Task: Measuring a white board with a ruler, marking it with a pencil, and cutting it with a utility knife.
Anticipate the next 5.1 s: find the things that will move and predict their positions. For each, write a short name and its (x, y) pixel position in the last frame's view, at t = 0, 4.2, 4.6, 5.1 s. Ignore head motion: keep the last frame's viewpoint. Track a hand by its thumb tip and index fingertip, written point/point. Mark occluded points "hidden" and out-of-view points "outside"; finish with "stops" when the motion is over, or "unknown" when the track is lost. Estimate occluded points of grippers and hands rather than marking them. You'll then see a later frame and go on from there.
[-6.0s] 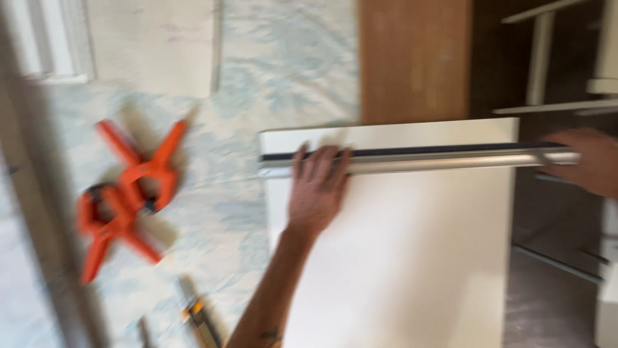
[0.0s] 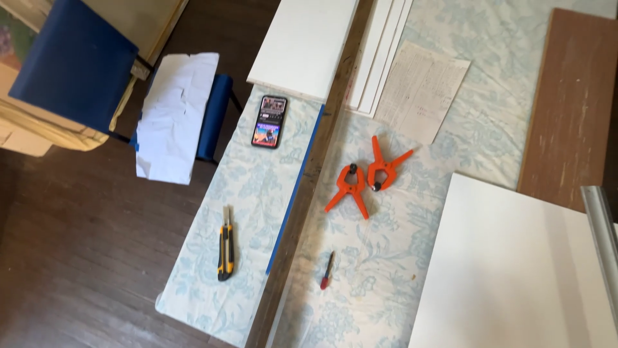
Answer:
large white board: (517, 285) (506, 342) (460, 339) (385, 327)

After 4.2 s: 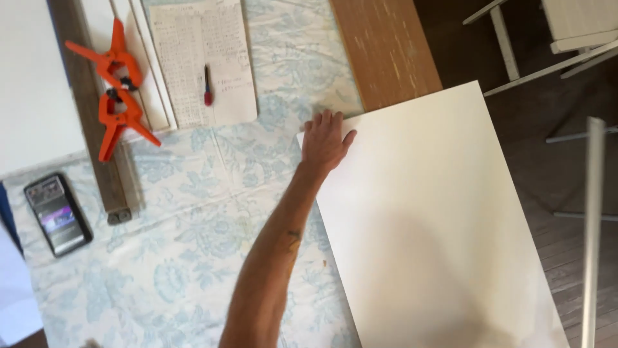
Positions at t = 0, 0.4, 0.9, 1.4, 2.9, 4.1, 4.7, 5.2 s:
aluminium ruler with black scale: hidden hidden hidden (353, 225) (334, 252) (280, 263) (278, 264) (296, 258)
large white board: (435, 237) (396, 258) (346, 280) (344, 261) (327, 306) (327, 306) (327, 306) (338, 308)
yellow and black utility knife: hidden outside outside outside outside (161, 220) stops
left hand: (354, 135)/(340, 121) (253, 229)/(246, 233) outside outside outside (85, 213)/(44, 203) (43, 251)/outside outside

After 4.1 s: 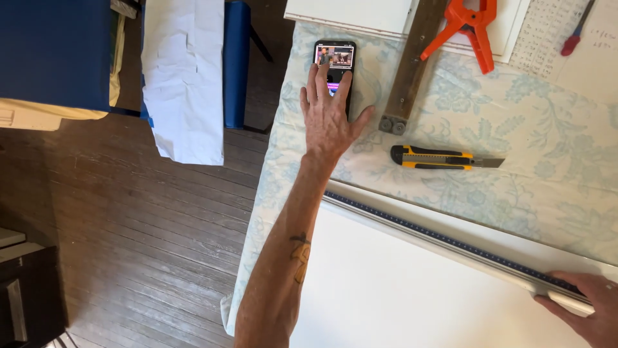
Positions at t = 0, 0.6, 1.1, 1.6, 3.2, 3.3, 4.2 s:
aluminium ruler with black scale: (473, 258) (464, 256) (495, 266) (465, 256) (445, 230) (464, 237) (515, 247)
large white board: (439, 304) (439, 304) (457, 319) (402, 300) (435, 302) stops
left hand: (373, 106)/(349, 75) (345, 126)/(309, 94) (317, 302)/(284, 288) (281, 286)/(275, 288) (386, 225)/(357, 197) stops

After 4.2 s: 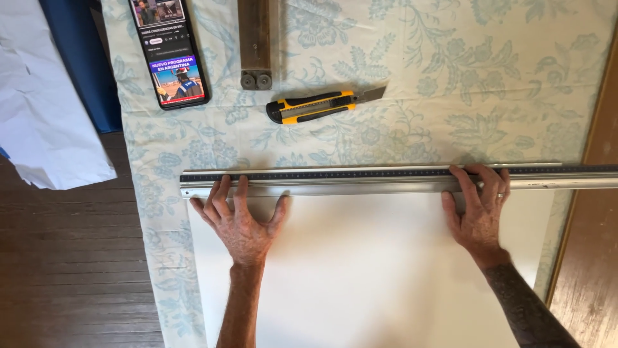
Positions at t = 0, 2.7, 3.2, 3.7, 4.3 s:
aluminium ruler with black scale: (410, 181) (329, 186) (338, 181) (343, 185) (344, 181)

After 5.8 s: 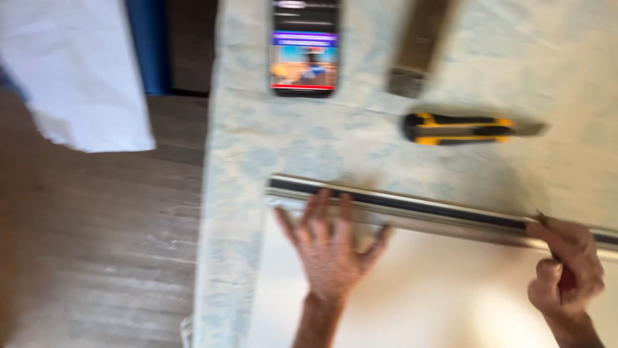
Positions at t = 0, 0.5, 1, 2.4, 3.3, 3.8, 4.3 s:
aluminium ruler with black scale: (483, 224) (523, 229) (520, 231) (512, 229) stops
pencil with red cap: (558, 261) (573, 227) (565, 234) stops
left hand: (391, 228)/(345, 196) (399, 227)/(351, 198) stops
right hand: (551, 251)/(530, 230) (539, 218)/(538, 218) (527, 225)/(531, 221) (521, 220)/(532, 227) stops

